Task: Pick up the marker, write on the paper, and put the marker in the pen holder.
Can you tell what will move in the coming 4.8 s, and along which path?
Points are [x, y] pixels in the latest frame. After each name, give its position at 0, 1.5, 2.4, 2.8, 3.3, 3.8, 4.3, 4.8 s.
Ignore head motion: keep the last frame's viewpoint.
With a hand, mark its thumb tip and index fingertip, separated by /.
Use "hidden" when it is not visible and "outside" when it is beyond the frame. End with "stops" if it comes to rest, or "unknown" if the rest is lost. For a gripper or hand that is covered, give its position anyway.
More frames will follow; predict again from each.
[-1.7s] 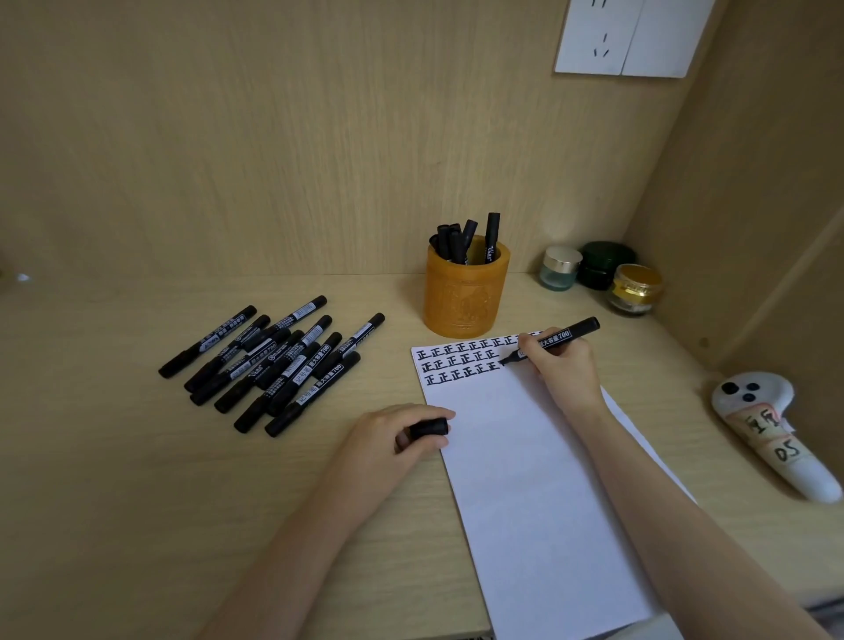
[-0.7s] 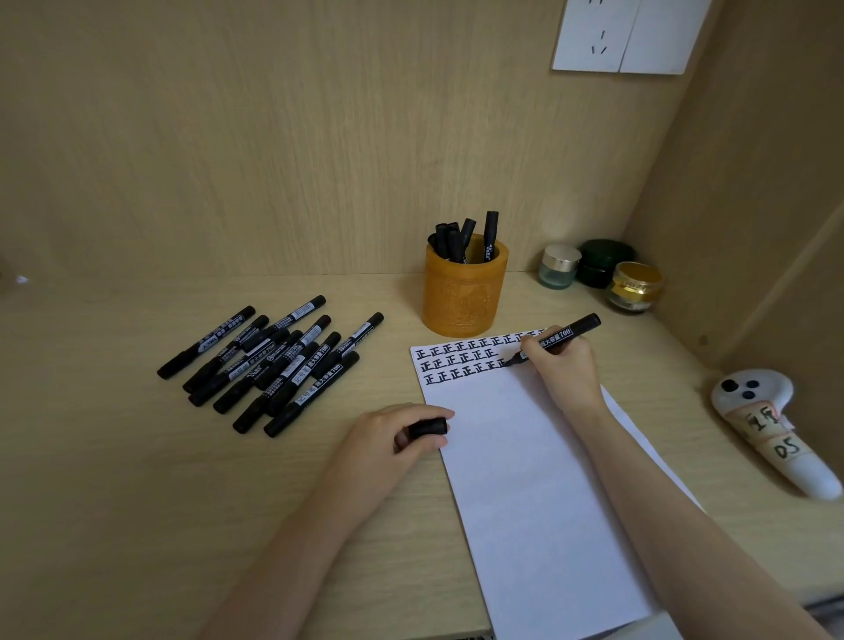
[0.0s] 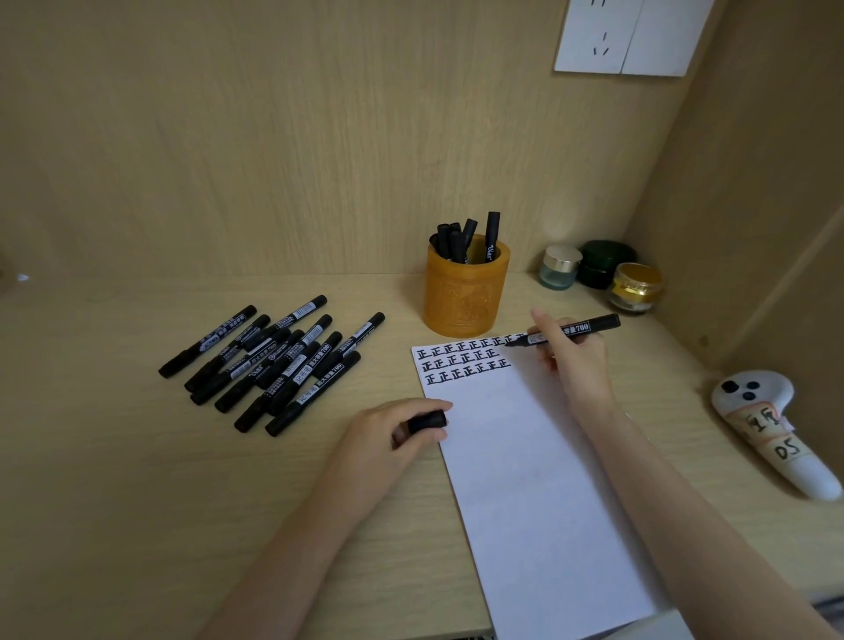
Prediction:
black marker: [563, 331] [451, 376] [511, 241] [491, 230] [475, 249] hidden hidden hidden
black marker: [314, 393] [314, 393] [314, 393] [314, 393] [314, 393] [325, 381] [354, 373] [430, 385]
black marker cap: [426, 421] [402, 396] hidden hidden hidden hidden hidden hidden
left hand: [446, 435]/[455, 407] [425, 402]/[416, 392] [420, 397]/[424, 386] [420, 397]/[428, 390] [418, 395]/[425, 389] [341, 403]/[347, 372] [351, 383]/[358, 358] [415, 400]/[424, 383]
right hand: [533, 310]/[532, 339] [437, 350]/[457, 410] [501, 245]/[518, 227] [486, 224]/[498, 216] [473, 249]/[484, 250] [476, 322]/[468, 328] [470, 362]/[461, 368] [441, 357]/[442, 371]

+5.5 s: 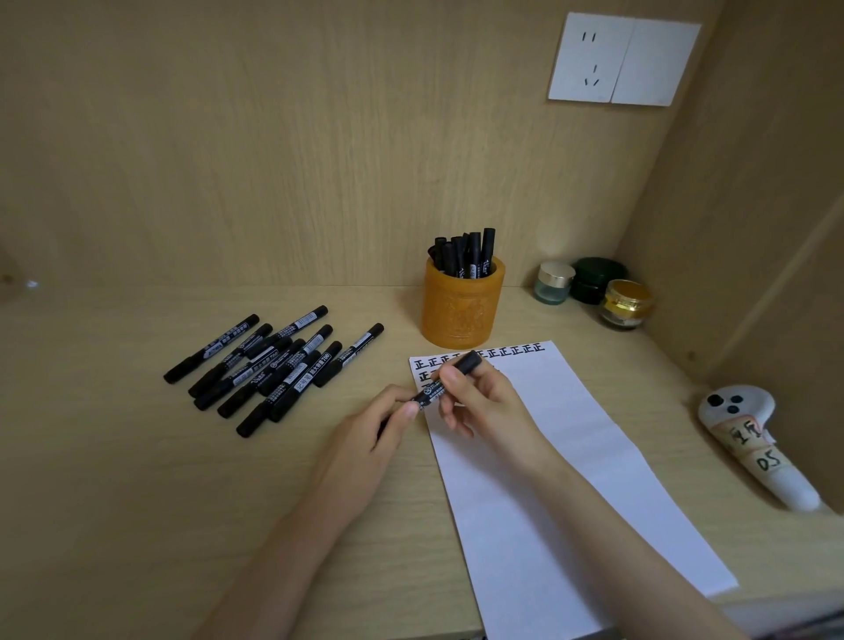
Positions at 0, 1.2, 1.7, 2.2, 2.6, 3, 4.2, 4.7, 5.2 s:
black marker: [430, 392] [557, 344] [555, 348] [550, 350] [553, 350] [554, 351] [552, 351] [554, 350] [562, 348]
black marker cap: [392, 418] [428, 437] stops
left hand: [413, 405]/[425, 417] [442, 450]/[450, 426] stops
right hand: [440, 369]/[435, 378] [526, 334]/[527, 348] [524, 338]/[530, 355] [519, 340]/[519, 353] [525, 341]/[524, 351] [524, 343]/[522, 352] [522, 345]/[521, 356] [522, 347]/[522, 358] [534, 345]/[532, 353]

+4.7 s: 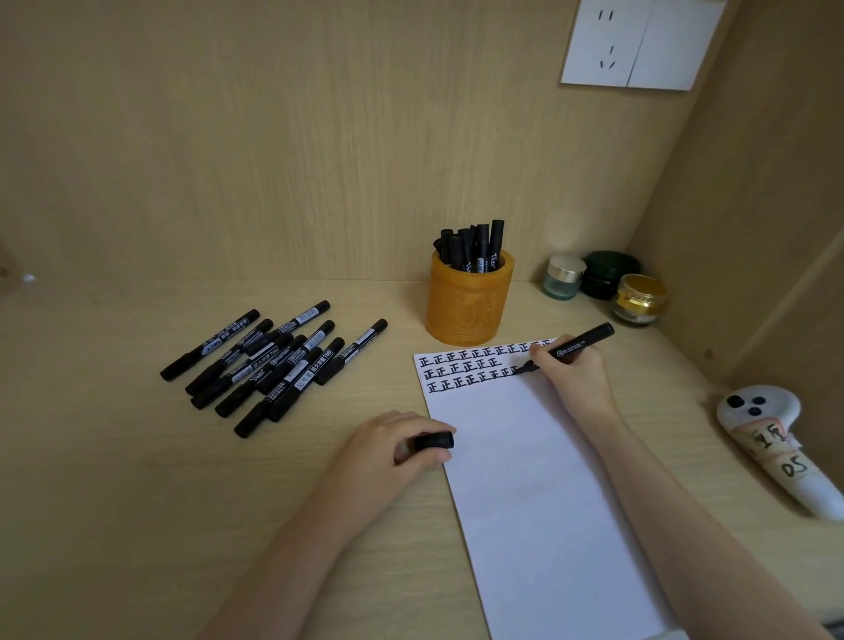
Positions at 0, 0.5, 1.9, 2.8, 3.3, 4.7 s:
black marker: [566, 348] [574, 347] [460, 388] [433, 380] [460, 344] hidden
black marker cap: [434, 441] [434, 440] [412, 417] [394, 395] [434, 323] hidden
left hand: [450, 451]/[464, 428] [451, 452]/[463, 429] [433, 424]/[418, 416] [415, 397]/[405, 390] [395, 390]/[403, 376] [367, 395]/[378, 377]
right hand: [531, 344]/[531, 356] [544, 343]/[542, 351] [439, 369]/[465, 400] [428, 384]/[436, 367] [449, 353]/[455, 343] [492, 268]/[503, 227]

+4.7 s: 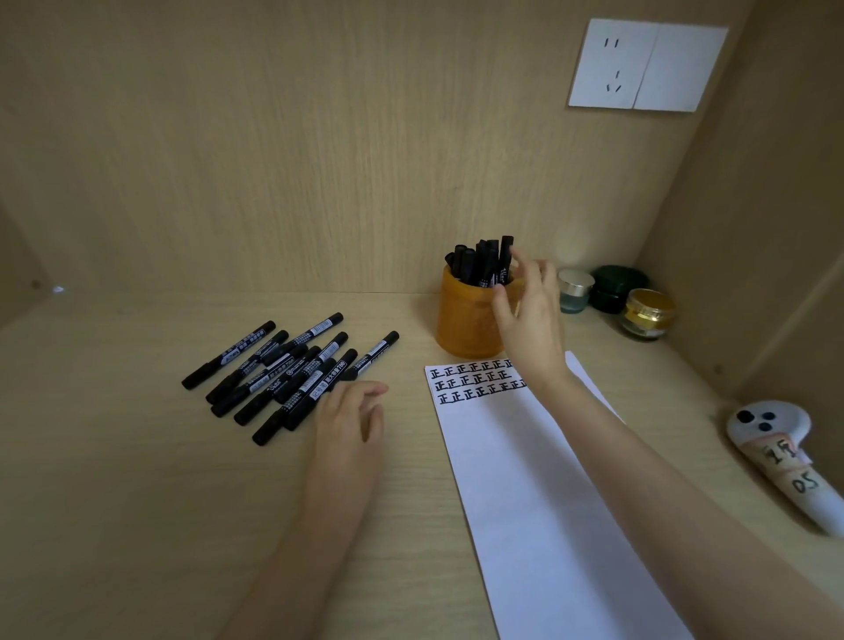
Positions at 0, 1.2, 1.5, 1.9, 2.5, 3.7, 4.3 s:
black marker: [367, 360] [467, 387] [470, 399] [467, 407] [587, 355] stops
black marker cap: hidden hidden hidden [429, 442] [452, 442] [456, 451] [457, 451]
left hand: [380, 405]/[391, 388] [439, 405]/[461, 384] [462, 418]/[464, 420] [465, 422]/[474, 439] [475, 445]/[472, 418] [476, 462]/[480, 447] [476, 460]/[480, 446]
right hand: [502, 283]/[513, 244] [464, 371]/[454, 378] [462, 376]/[466, 400] [462, 379]/[459, 408] [564, 339]/[566, 354] [551, 347]/[549, 361] [557, 349]/[555, 364]

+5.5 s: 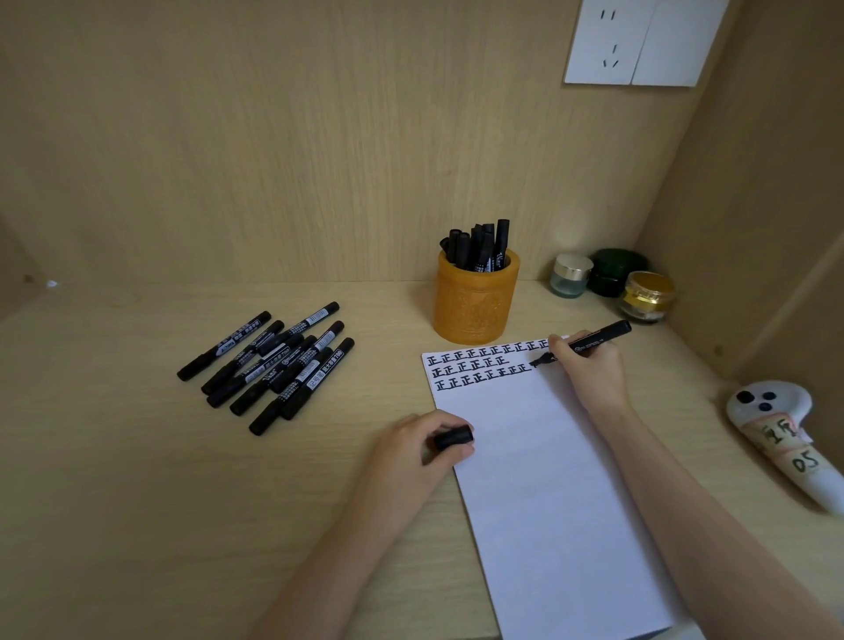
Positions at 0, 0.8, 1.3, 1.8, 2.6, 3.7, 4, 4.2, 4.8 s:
black marker: [582, 343] [583, 345] [590, 344] [583, 338] [486, 392] [459, 393] [467, 378] [513, 295] [499, 240]
black marker cap: [454, 437] [454, 437] [453, 437] [447, 425] [442, 423] [416, 403] [434, 359] [524, 256] [508, 213]
left hand: [472, 445]/[476, 430] [473, 446]/[475, 431] [474, 446]/[475, 431] [466, 433]/[470, 414] [465, 429]/[447, 423] [434, 400]/[434, 399] [430, 395]/[434, 390] [438, 400]/[441, 394] [448, 408]/[450, 405]
right hand: [551, 333]/[548, 348] [555, 340]/[556, 354] [564, 339]/[563, 352] [550, 317]/[555, 339] [461, 372]/[485, 399] [459, 399]/[455, 378] [459, 386]/[462, 376] [505, 295]/[514, 288] [498, 245]/[528, 181]

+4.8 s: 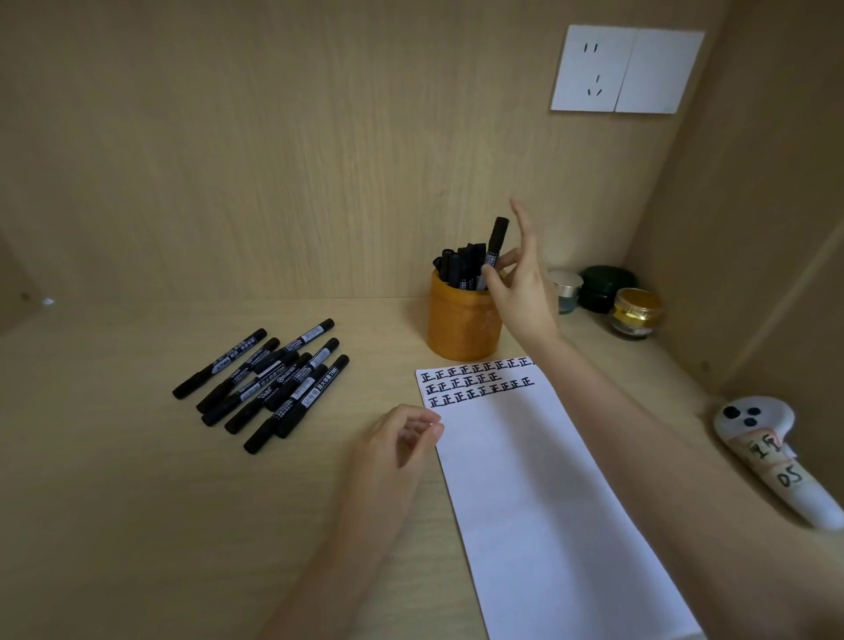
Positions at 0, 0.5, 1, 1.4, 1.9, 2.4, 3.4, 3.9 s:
black marker: [314, 396] [314, 396] [314, 396] [319, 391] [340, 406] [451, 410] [472, 407] [591, 345]
black marker cap: hidden hidden hidden hidden hidden [417, 443] [434, 441] [447, 456]
left hand: [441, 425]/[443, 422] [438, 423]/[444, 421] [396, 405]/[404, 396] [323, 413]/[316, 381] [333, 416]/[331, 382] [434, 430]/[443, 406] [465, 424]/[475, 428] [470, 461]/[473, 439]
right hand: [490, 264]/[518, 204] [476, 263]/[467, 231] [489, 286]/[502, 240] [480, 356]/[463, 353] [485, 377]/[466, 376] [450, 384]/[451, 394] [469, 379]/[475, 404] [571, 325]/[553, 341]

